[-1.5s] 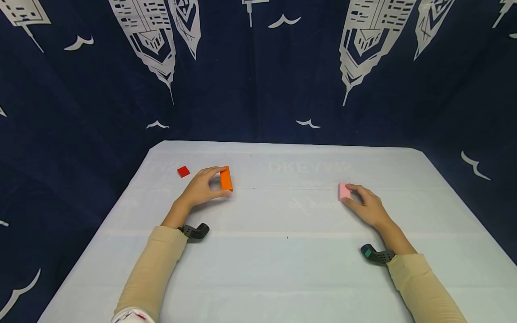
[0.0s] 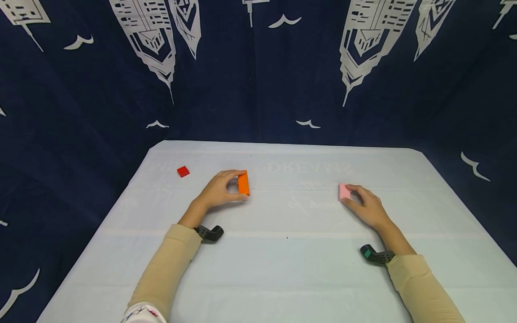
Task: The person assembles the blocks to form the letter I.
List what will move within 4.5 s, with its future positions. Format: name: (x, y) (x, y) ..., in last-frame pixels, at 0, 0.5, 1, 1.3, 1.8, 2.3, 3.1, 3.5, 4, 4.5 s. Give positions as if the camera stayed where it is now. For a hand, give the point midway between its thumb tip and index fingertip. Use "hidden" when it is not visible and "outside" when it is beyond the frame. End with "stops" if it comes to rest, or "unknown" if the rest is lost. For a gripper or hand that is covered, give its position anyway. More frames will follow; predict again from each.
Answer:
orange rectangular block: (244, 184) (251, 186) (258, 188) (262, 186) (269, 185) (276, 187) (280, 192) stops
left hand: (251, 185) (259, 187) (266, 189) (269, 187) (277, 187) (284, 188) (288, 193) (288, 195) stops

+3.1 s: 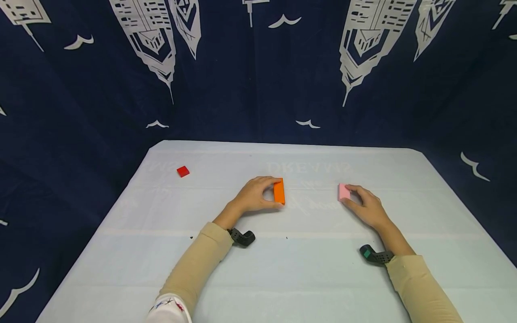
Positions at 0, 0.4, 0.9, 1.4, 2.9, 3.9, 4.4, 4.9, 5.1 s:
pink rectangular block: (344, 192) (344, 192) (344, 192) (344, 192) (346, 193) (329, 190) (320, 191) (309, 196) (304, 199)

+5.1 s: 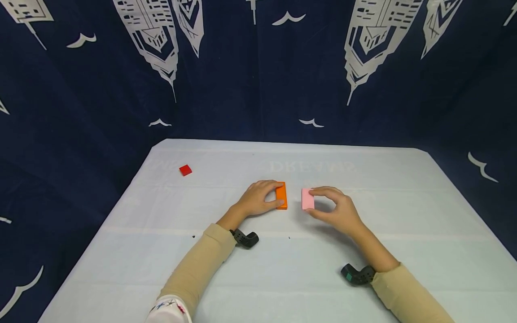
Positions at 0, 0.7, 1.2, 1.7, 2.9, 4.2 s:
pink rectangular block: (308, 199) (298, 203) (291, 208) (285, 212) (282, 221) (283, 219)
right hand: (314, 202) (304, 207) (297, 211) (291, 215) (287, 223) (289, 222)

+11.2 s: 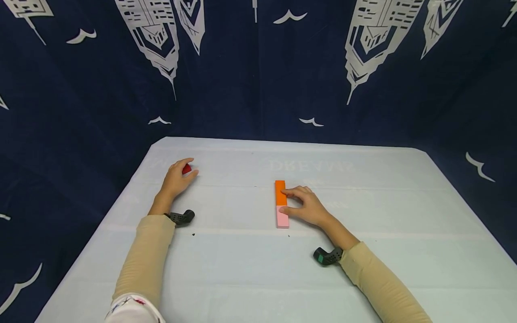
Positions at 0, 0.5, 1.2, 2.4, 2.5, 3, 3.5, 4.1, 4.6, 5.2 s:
small red square block: (186, 169) (186, 169) (185, 167) (196, 161) (198, 161) (207, 159) (216, 155) (228, 155) (239, 155) (250, 156)
left hand: (201, 165) (195, 166) (191, 167) (202, 161) (203, 160) (213, 159) (222, 156) (233, 156) (245, 156) (256, 157)

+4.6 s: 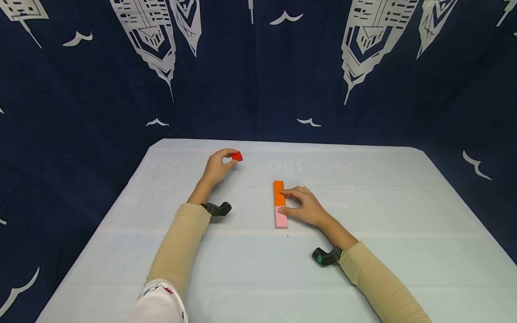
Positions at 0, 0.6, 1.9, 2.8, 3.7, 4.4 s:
small red square block: (237, 156) (247, 157) (269, 163) (278, 172) (278, 175) hidden
left hand: (243, 157) (254, 158) (276, 163) (285, 172) (284, 175) unknown

